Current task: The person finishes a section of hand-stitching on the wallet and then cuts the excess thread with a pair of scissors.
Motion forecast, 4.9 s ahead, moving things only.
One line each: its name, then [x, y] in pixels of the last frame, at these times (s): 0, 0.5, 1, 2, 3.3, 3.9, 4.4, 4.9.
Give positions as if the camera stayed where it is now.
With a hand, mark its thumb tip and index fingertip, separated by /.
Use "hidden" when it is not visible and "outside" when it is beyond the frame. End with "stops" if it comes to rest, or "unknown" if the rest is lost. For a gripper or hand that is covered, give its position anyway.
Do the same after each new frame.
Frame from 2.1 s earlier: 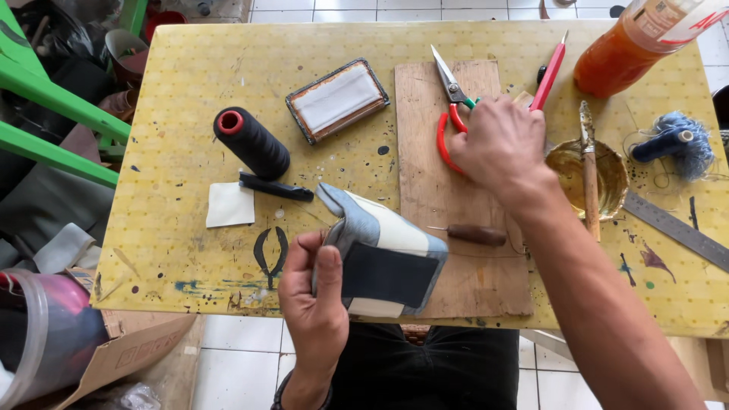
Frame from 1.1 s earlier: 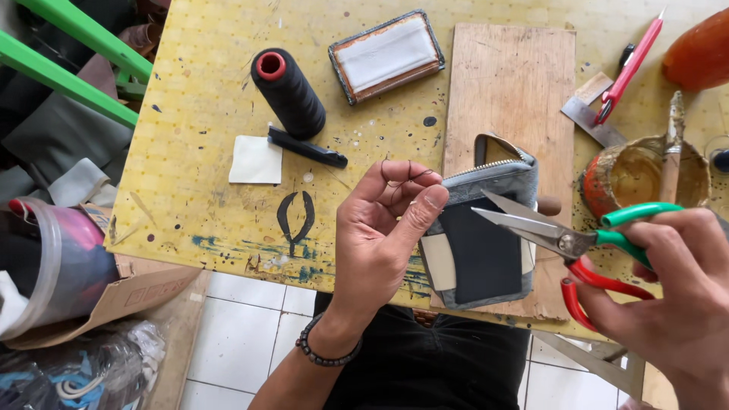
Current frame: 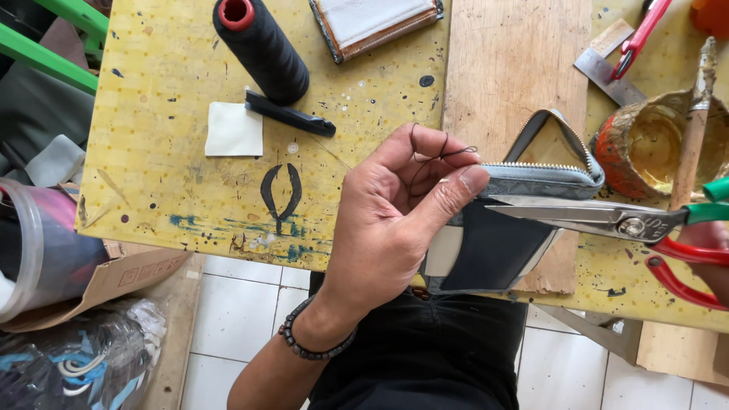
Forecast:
blue and cream zip wallet: [513, 216] [515, 218] [471, 216] [432, 217] [442, 159] [419, 189] [448, 186] [509, 158]
red and green handled scissors: [661, 228] [649, 183] [624, 84] [543, 69] [544, 62] stops
wooden-handled stitching awl: [546, 186] [546, 186] [546, 186] [546, 186] [550, 239] [519, 218] [583, 238] [613, 236]
strand of dark thread: [444, 148] [453, 149] [392, 159] [510, 226] [493, 196] [469, 187] [498, 198] [554, 214]
left hand: [482, 188]/[466, 165] [493, 186]/[479, 169] [444, 204]/[405, 172] [380, 222]/[364, 188] [413, 246]/[403, 206] [283, 168]/[282, 171] [278, 171]/[274, 177] [328, 169]/[306, 179]

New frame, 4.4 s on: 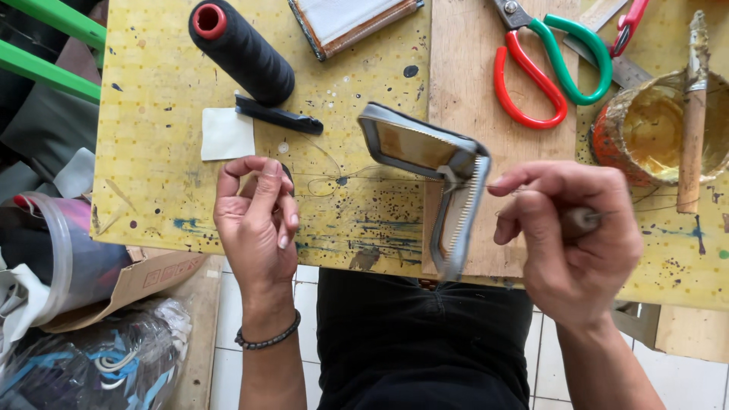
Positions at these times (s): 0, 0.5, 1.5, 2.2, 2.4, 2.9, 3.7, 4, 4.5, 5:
blue and cream zip wallet: [439, 177] [499, 145] [456, 147] [394, 150] [417, 147] [483, 150] [486, 129] [483, 133] [484, 139] [483, 142]
wooden-handled stitching awl: [579, 222] [609, 220] [600, 198] [506, 222] [506, 219] [667, 177] [576, 196] [571, 193] stops
strand of dark thread: [490, 186] [548, 199] [520, 176] [471, 185] [476, 186] [571, 175] [546, 169] [546, 166] hidden hidden
left hand: [272, 172]/[269, 178] [316, 168]/[295, 179] [470, 198]/[462, 185] [396, 187]/[406, 176] [425, 195]/[434, 182] [489, 176]/[488, 174] [501, 168]/[509, 164] [500, 186]/[504, 161] [500, 188]/[498, 165] [499, 191]/[500, 172]
right hand: [532, 194]/[546, 200] [585, 192]/[597, 188] [538, 188]/[552, 182] [470, 225]/[490, 192] [473, 199]/[480, 198] [611, 210]/[632, 134] [541, 211]/[530, 189] [541, 215]/[523, 193] [538, 207]/[526, 189] [534, 203]/[524, 188]

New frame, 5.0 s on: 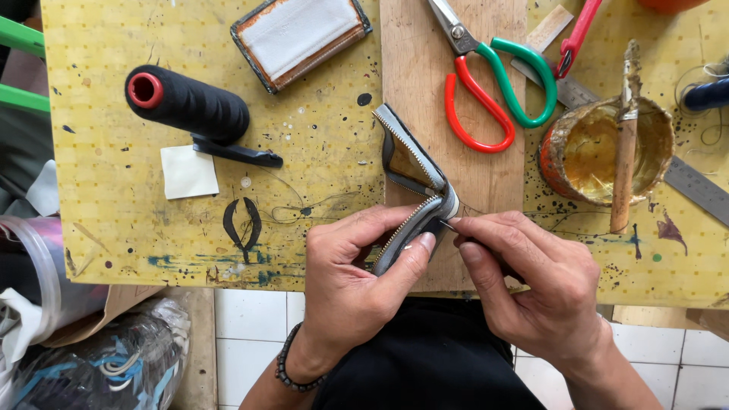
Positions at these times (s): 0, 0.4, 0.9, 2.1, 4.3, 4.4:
blue and cream zip wallet: [419, 196] [425, 202] [434, 211] [428, 212] [387, 199] [392, 196]
wooden-handled stitching awl: [490, 253] [487, 252] [484, 251] [517, 283] hidden hidden
strand of dark thread: hidden hidden [487, 208] [498, 222] hidden hidden
left hand: [434, 243]/[435, 223] [432, 250]/[444, 225] [382, 277]/[387, 280] [421, 258]/[412, 250] [364, 228]/[363, 235] [379, 234]/[373, 243]
right hand: [466, 248]/[458, 234] [464, 244]/[453, 243] [472, 249]/[470, 239] [479, 278]/[490, 271] unknown

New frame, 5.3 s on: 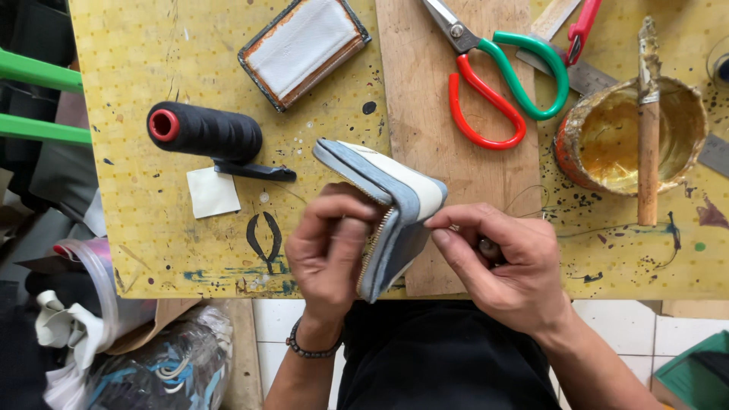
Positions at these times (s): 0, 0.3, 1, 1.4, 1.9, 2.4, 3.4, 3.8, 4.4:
blue and cream zip wallet: [390, 211] [390, 211] [390, 214] [387, 215] [397, 212] [401, 203] [401, 203] [409, 196] [407, 204]
wooden-handled stitching awl: [489, 247] [485, 244] [528, 260] [463, 254] [475, 249] [479, 243] [489, 231] [525, 246] [498, 272]
strand of dark thread: [518, 205] [525, 199] [514, 181] [510, 188] [509, 187] [512, 182] [511, 188] [499, 197] [522, 191]
left hand: [350, 228]/[362, 224] [387, 230]/[382, 229] [387, 230]/[377, 234] [379, 234]/[376, 229] [397, 234]/[395, 227] [406, 231]/[401, 222] [397, 242]/[398, 223] [414, 257]/[404, 232] [411, 258]/[401, 242]
right hand: [438, 240]/[434, 235] [435, 237]/[431, 232] [494, 234]/[480, 208] [445, 251]/[428, 235] [454, 235]/[441, 229] [440, 225]/[437, 226] [449, 218]/[438, 224] [490, 238]/[491, 234] [451, 260]/[452, 257]

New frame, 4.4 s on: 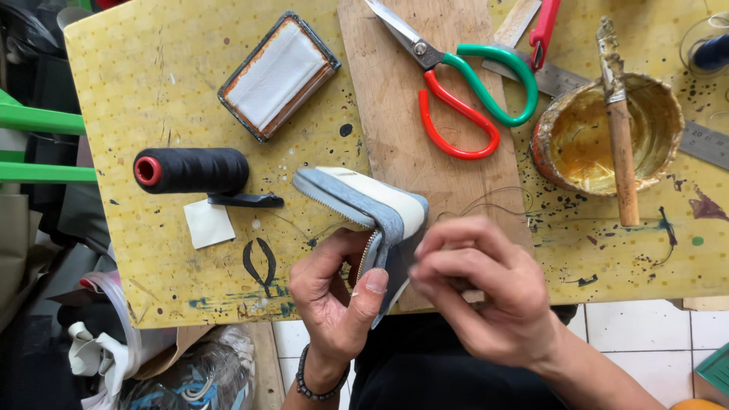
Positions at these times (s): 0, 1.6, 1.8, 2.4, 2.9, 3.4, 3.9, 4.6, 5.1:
blue and cream zip wallet: [376, 225] [395, 222] [403, 225] [401, 227] [398, 238] [394, 224] [398, 224] [406, 227] [425, 230]
wooden-handled stitching awl: [467, 287] hidden [487, 280] [474, 273] [471, 272] [467, 282] [458, 267] [462, 260] [465, 255]
strand of dark thread: [484, 205] [496, 222] [500, 201] [483, 196] [501, 193] [500, 215] [501, 212] [505, 213] [484, 211]
left hand: [379, 280]/[376, 262] [376, 288]/[319, 284] [388, 294]/[344, 282] [404, 251]/[398, 259] [406, 359]/[392, 280] [403, 271]/[384, 252] [414, 274]/[395, 260] [429, 279]/[425, 259] [383, 260]/[342, 291]
right hand: [422, 278]/[422, 275] [677, 287]/[657, 297] [433, 267]/[436, 248] [439, 254]/[442, 242] [433, 258]/[434, 250] [446, 290]/[441, 262] [443, 266]/[435, 256] [449, 260]/[452, 266] [458, 250]/[465, 252]

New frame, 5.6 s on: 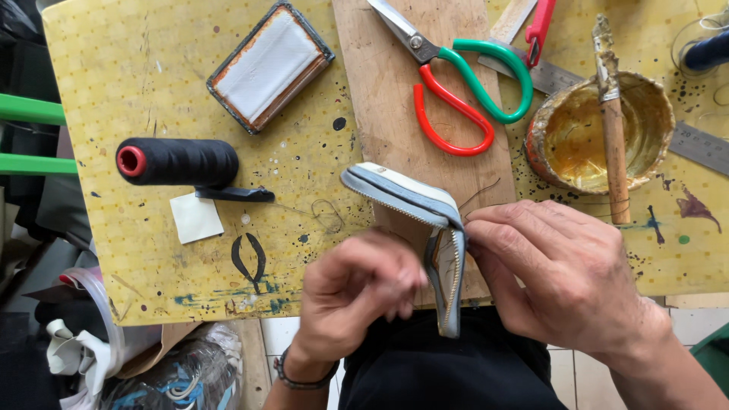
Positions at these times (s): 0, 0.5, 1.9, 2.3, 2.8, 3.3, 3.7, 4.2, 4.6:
blue and cream zip wallet: [424, 225] [412, 225] [411, 222] [425, 217] [423, 214] [424, 216] [433, 212] stops
wooden-handled stitching awl: hidden hidden [497, 257] [506, 263] [534, 262] [530, 282] [534, 286] [540, 291] [543, 294]
strand of dark thread: [473, 199] [481, 202] [514, 198] [509, 198] [494, 205] [490, 209] [496, 208] [498, 203] [501, 202]
left hand: [398, 286]/[401, 286] [410, 270]/[412, 250] [414, 255]/[419, 252] [442, 300]/[432, 248] [438, 290]/[424, 255] [435, 286]/[426, 247] [434, 282]/[440, 249] [430, 284]/[418, 266] [439, 288]/[400, 291]
right hand: [481, 245]/[468, 242] [462, 242]/[457, 247] [463, 240]/[467, 242] [465, 248]/[475, 243] [493, 264]/[499, 271] [493, 292]/[489, 284] [485, 286]/[475, 253] [525, 257]/[488, 241] [492, 291]/[473, 260]

